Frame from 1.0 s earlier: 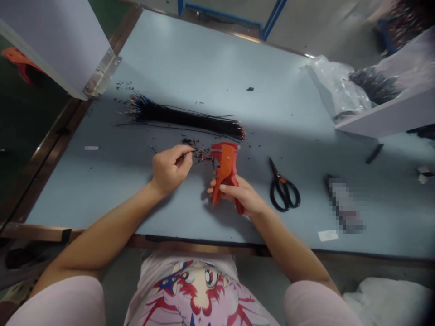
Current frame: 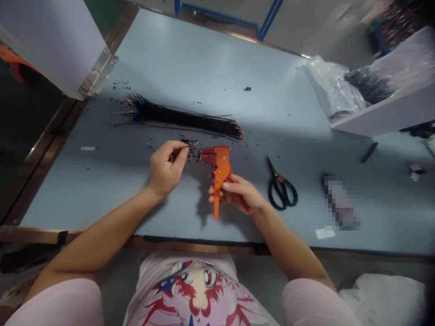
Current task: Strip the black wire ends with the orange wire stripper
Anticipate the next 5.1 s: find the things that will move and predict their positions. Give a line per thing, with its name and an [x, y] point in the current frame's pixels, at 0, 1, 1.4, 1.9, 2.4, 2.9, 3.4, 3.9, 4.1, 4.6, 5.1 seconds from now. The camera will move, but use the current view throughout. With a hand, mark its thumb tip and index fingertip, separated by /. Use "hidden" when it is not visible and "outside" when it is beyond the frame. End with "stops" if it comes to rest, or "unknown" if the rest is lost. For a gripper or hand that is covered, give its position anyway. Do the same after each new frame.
orange wire stripper: [222, 173] [225, 178] [226, 180] [226, 180] [226, 180] [228, 171] [219, 175] [238, 164] [232, 170] [224, 176] [225, 177]
short black wire: [172, 155] [187, 167] [194, 175] [195, 178] [195, 178] [190, 170] [171, 154] [180, 158] [179, 158] [183, 163] [185, 165]
left hand: [186, 149]/[187, 148] [200, 166]/[202, 168] [210, 175]/[215, 174] [210, 177]/[217, 176] [209, 178]/[218, 175] [205, 169]/[207, 169] [182, 148]/[183, 146] [191, 156]/[193, 157] [190, 155]/[190, 158] [193, 159]/[194, 161] [196, 162]/[198, 163]
right hand: [223, 186]/[214, 180] [227, 200]/[211, 188] [228, 196]/[214, 191] [228, 193]/[217, 195] [227, 192]/[219, 196] [233, 178]/[218, 183] [218, 190]/[210, 183] [234, 179]/[225, 170] [225, 187]/[217, 178] [219, 196]/[212, 188] [219, 193]/[215, 192]

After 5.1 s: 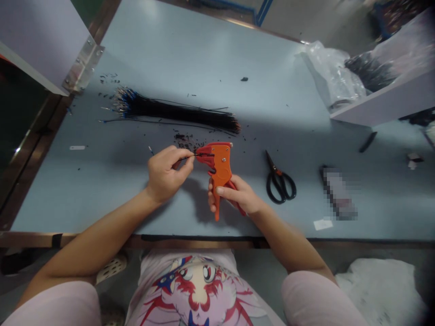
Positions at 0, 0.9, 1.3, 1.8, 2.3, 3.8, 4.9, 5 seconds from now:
orange wire stripper: [222, 173] [225, 174] [226, 171] [221, 170] [220, 173] [242, 159] [221, 173] [221, 173]
right hand: [216, 190]/[212, 189] [220, 187]/[218, 194] [219, 180]/[220, 192] [222, 183]/[212, 183] [218, 187]/[210, 189] [232, 167]/[231, 175] [218, 190]/[209, 190] [218, 190]/[210, 192]

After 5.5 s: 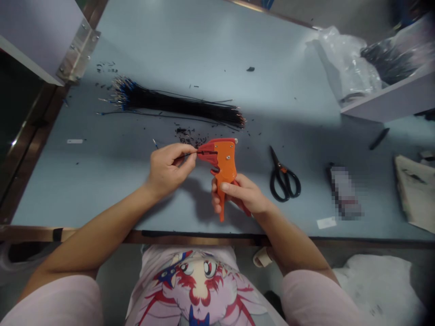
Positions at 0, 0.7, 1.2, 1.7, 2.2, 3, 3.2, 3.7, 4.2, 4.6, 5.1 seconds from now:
short black wire: [181, 158] [181, 160] [181, 159] [170, 146] [177, 153] [181, 157] [181, 158] [181, 160] [181, 159] [178, 156] [173, 150]
left hand: [194, 154]/[196, 154] [194, 156]/[197, 157] [192, 151]/[195, 153] [183, 142]/[187, 140] [191, 149]/[193, 148] [194, 153]/[197, 151] [194, 153]/[197, 151] [193, 154]/[197, 155] [193, 154]/[196, 155] [188, 149]/[192, 149] [187, 144]/[190, 143]
right hand: [220, 186]/[215, 191] [218, 186]/[221, 196] [223, 174]/[226, 187] [221, 177]/[214, 177] [223, 182]/[213, 181] [220, 184]/[214, 188] [220, 185]/[214, 189] [220, 183]/[217, 191] [221, 179]/[220, 191] [228, 168]/[224, 180] [221, 181]/[215, 178]

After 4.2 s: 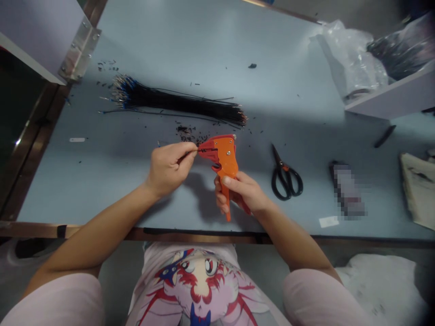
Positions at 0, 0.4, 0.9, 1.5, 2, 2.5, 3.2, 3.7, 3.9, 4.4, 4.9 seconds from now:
orange wire stripper: [228, 168] [231, 163] [228, 161] [226, 163] [226, 165] [225, 168] [228, 167] [243, 153] [226, 160] [229, 162] [225, 166]
short black wire: [182, 158] [179, 154] [174, 148] [175, 149] [181, 153] [182, 155] [183, 157] [166, 143] [169, 145] [178, 148] [176, 148]
left hand: [194, 152]/[197, 153] [189, 147]/[193, 147] [188, 142]/[191, 141] [187, 145]/[189, 145] [194, 149]/[196, 149] [196, 151]/[198, 151] [194, 152]/[198, 152] [181, 139]/[185, 139] [183, 140]/[185, 141] [188, 144]/[191, 144] [183, 144]/[188, 142]
right hand: [222, 177]/[221, 189] [230, 166]/[225, 178] [222, 179]/[216, 176] [222, 181]/[215, 179] [223, 188]/[215, 181] [220, 184]/[213, 185] [221, 178]/[219, 189] [239, 157]/[231, 170] [225, 171]/[219, 175] [225, 174]/[216, 171] [219, 173]/[216, 171]

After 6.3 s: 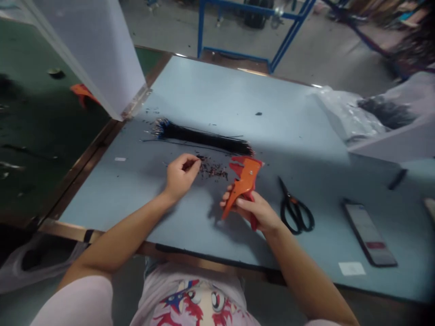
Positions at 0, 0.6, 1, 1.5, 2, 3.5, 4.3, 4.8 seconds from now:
orange wire stripper: [245, 184] [237, 190] [239, 193] [238, 194] [238, 194] [235, 188] [245, 167] [233, 190]
short black wire: [188, 166] [196, 173] [210, 185] [211, 187] [212, 189] [204, 180] [190, 165] [196, 172]
left hand: [199, 161]/[199, 163] [208, 170]/[209, 170] [222, 186]/[223, 187] [230, 190]/[230, 188] [228, 191]/[230, 189] [219, 182]/[217, 183] [199, 163]/[201, 162] [206, 171]/[208, 170]
right hand: [237, 200]/[230, 189] [236, 202]/[224, 197] [241, 208]/[226, 201] [240, 203]/[229, 204] [240, 201]/[231, 207] [241, 185]/[228, 197] [235, 180]/[235, 171] [228, 203]/[220, 198]

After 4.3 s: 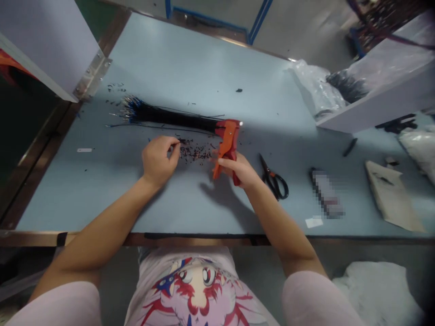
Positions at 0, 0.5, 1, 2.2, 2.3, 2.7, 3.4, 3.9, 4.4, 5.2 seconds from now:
orange wire stripper: [228, 147] [217, 171] [219, 171] [225, 170] [223, 170] [222, 165] [220, 171] stops
short black wire: [171, 149] [178, 157] [183, 161] [185, 166] [184, 165] [176, 154] [184, 161] [183, 160] [184, 161] [184, 164]
left hand: [180, 146]/[182, 145] [189, 154]/[190, 154] [193, 157]/[195, 158] [195, 160]/[198, 164] [195, 160]/[198, 162] [186, 150]/[189, 150] [195, 158]/[199, 157] [195, 156]/[198, 156] [196, 158]/[199, 157] [195, 160]/[197, 163]
right hand: [219, 161]/[219, 152] [213, 184]/[205, 180] [217, 183]/[207, 183] [219, 180]/[220, 190] [219, 178]/[220, 190] [222, 171]/[214, 175] [219, 182]/[209, 184] [220, 182]/[209, 185] [220, 183]/[211, 188] [216, 185]/[215, 191]

